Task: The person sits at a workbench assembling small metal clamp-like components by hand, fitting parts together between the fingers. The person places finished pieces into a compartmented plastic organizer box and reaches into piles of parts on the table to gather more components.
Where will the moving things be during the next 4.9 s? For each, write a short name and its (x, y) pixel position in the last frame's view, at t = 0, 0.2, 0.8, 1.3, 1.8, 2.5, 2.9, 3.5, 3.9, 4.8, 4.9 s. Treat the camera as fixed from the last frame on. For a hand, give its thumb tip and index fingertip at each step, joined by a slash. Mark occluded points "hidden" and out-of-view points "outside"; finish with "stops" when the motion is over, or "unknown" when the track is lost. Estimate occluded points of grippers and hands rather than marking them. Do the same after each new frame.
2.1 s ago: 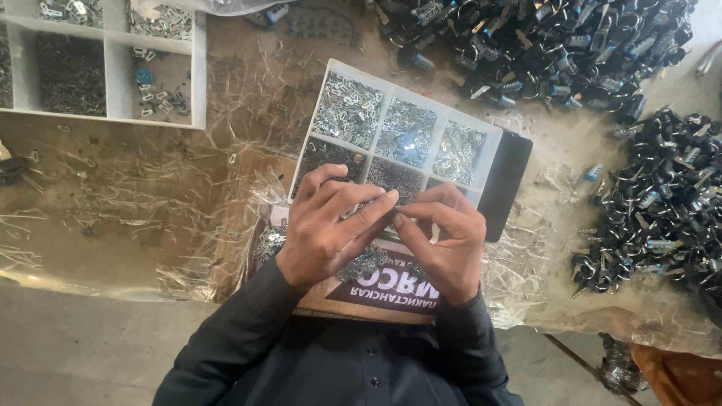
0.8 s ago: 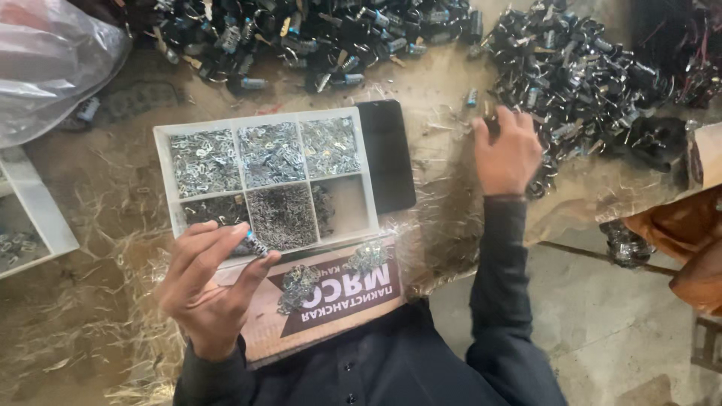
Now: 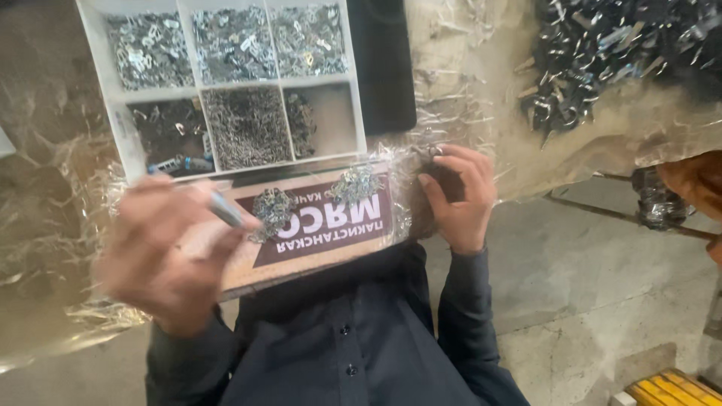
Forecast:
silver lock cylinder with blue end: (226, 210) (334, 265) (280, 252) (320, 265) (346, 271) (353, 265) (338, 268) (345, 271) (344, 271) (350, 239) (350, 236)
left hand: (257, 224)/(209, 195) (339, 273)/(326, 253) (291, 264)/(267, 239) (330, 276)/(313, 252) (351, 289)/(342, 255) (351, 283)/(346, 253) (342, 287)/(331, 255) (347, 288)/(338, 255) (346, 286)/(336, 255) (345, 259)/(333, 232) (345, 259)/(332, 231)
right hand: (428, 176)/(445, 161) (435, 216)/(445, 209) (338, 259)/(363, 210) (352, 265)/(363, 238) (377, 274)/(381, 267) (363, 267)/(365, 252) (359, 268)/(361, 231) (375, 262)/(377, 263) (359, 269)/(362, 260) (368, 229)/(364, 213) (369, 226)/(365, 212)

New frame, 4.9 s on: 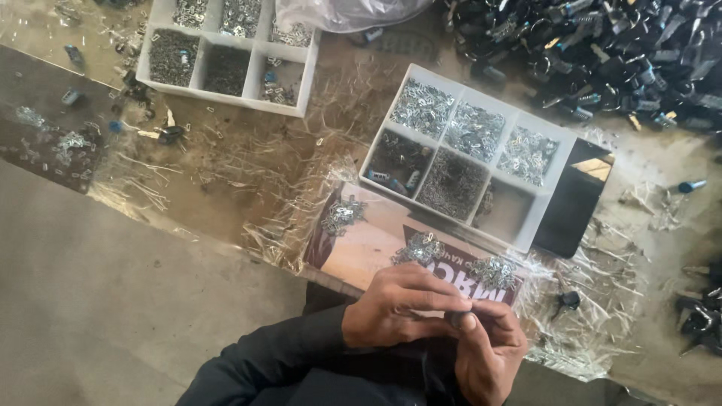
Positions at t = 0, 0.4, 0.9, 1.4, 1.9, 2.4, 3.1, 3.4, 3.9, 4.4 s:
silver lock cylinder with blue end: (457, 318) (456, 317) (451, 318) (446, 326) (436, 334) (439, 332) (392, 281) (413, 300) (411, 302) (430, 323)
left hand: (450, 333)/(460, 304) (451, 331)/(461, 306) (446, 334)/(454, 305) (440, 338)/(450, 312) (436, 352)/(447, 327) (432, 347)/(440, 320) (392, 295)/(389, 266) (412, 318)/(414, 283) (411, 321)/(413, 287) (425, 340)/(433, 308)
right hand: (471, 321)/(472, 307) (468, 319)/(473, 305) (475, 325)/(466, 304) (452, 326)/(456, 315) (431, 342)/(441, 329) (440, 342)/(445, 325) (404, 306)/(434, 271) (409, 326)/(433, 299) (425, 340)/(425, 320) (445, 350)/(452, 342)

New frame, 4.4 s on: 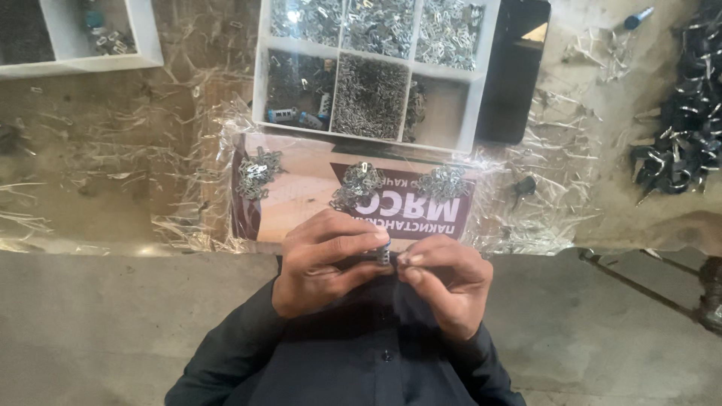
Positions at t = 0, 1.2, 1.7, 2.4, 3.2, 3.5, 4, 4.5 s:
silver lock cylinder with blue end: (384, 253) (400, 265) (387, 247) (395, 254) (394, 241) (395, 255) (402, 262) (407, 272)
left hand: (385, 269)/(381, 238) (395, 279)/(398, 249) (389, 266)/(386, 233) (396, 277)/(398, 244) (392, 259)/(391, 223) (396, 270)/(394, 240) (396, 276)/(402, 246) (402, 286)/(409, 254)
right hand: (410, 270)/(414, 261) (410, 260)/(411, 244) (403, 245)/(437, 211) (417, 258)/(419, 250) (441, 200)/(449, 201) (463, 253)/(471, 249) (410, 264)/(414, 258) (409, 276)/(414, 256)

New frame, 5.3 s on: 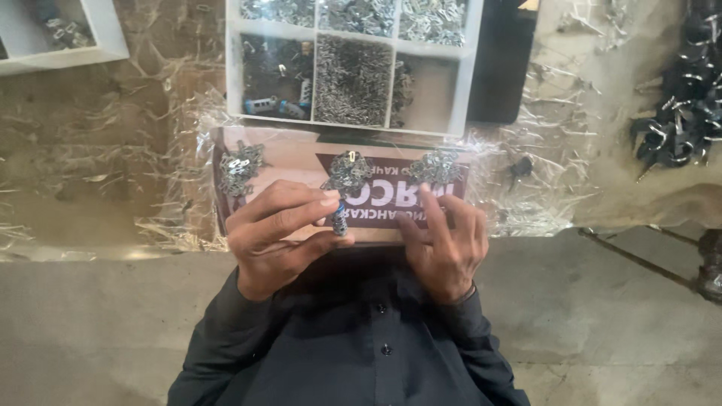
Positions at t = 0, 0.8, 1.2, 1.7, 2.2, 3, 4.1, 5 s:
silver lock cylinder with blue end: (340, 220) (354, 232) (367, 233) (376, 243) (381, 242) (386, 238) (262, 223) (349, 242)
left hand: (349, 238)/(331, 199) (360, 252)/(349, 216) (368, 249)/(360, 216) (376, 259)/(371, 223) (384, 257)/(376, 225) (380, 255)/(382, 225) (277, 237)/(245, 208) (357, 261)/(342, 221)
right hand: (404, 215)/(426, 191) (351, 245)/(360, 208) (395, 255)/(383, 241) (391, 247)/(399, 244) (402, 254)/(401, 242) (400, 251)/(405, 229) (316, 235)/(307, 216) (367, 243)/(371, 232)

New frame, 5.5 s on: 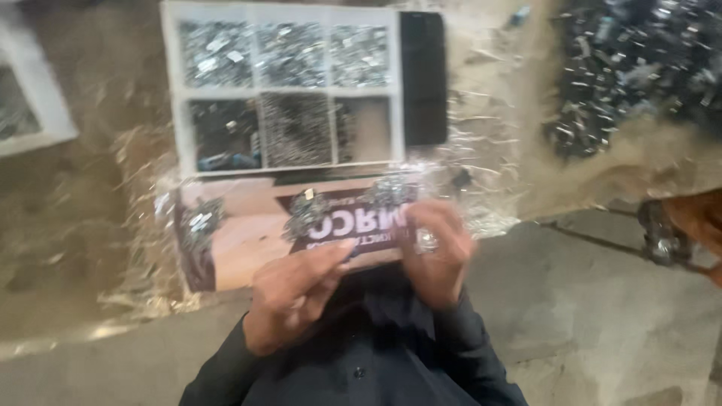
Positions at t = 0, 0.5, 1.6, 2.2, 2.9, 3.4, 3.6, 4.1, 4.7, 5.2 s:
silver lock cylinder with blue end: (349, 254) (360, 238) (348, 251) (322, 243) (340, 242) hidden hidden hidden hidden hidden
black-headed keys on ring: (460, 179) (447, 216) (367, 249) (342, 239) (360, 239) hidden hidden hidden hidden hidden
left hand: (340, 269)/(345, 247) (352, 246)/(354, 228) (346, 261)/(336, 242) (321, 251)/(309, 235) (317, 248)/(322, 231) (249, 241)/(248, 209) (261, 231)/(256, 201) (291, 222)/(283, 190) (324, 244)/(312, 217) (326, 241)/(316, 211)
right hand: (401, 223)/(411, 214) (447, 215)/(447, 204) (372, 252)/(367, 232) (349, 247)/(347, 216) (363, 251)/(366, 228) (418, 126)/(412, 77) (433, 157)/(430, 92) (533, 11)/outside outside outside

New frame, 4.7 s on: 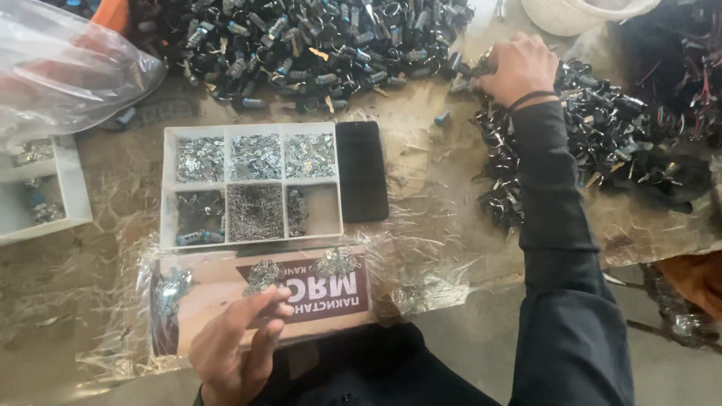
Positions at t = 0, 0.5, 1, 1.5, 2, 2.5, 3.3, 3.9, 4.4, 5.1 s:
black-headed keys on ring: hidden (527, 71) (437, 234) (419, 235) stops
silver lock cylinder with blue end: (211, 237) (211, 237) (211, 237) (223, 244) (237, 251) (242, 237) (248, 219) (256, 226) (248, 222) (258, 228)
left hand: (278, 312)/(268, 287) (280, 309)/(270, 282) (221, 280)/(219, 258) (217, 237)/(225, 226) (222, 268)/(228, 239) (271, 268)/(254, 234) (261, 235)/(243, 206) (265, 242)/(256, 212) (261, 238)/(242, 209) (267, 245)/(255, 210)
right hand: (479, 82)/(492, 60) (514, 73)/(517, 63) (437, 226)/(446, 216) (438, 233)/(456, 226) (286, 260)/(297, 231) (291, 251)/(285, 230) (282, 218)/(282, 209) (283, 233)/(282, 225) (279, 209)/(280, 204) (285, 232)/(286, 225)

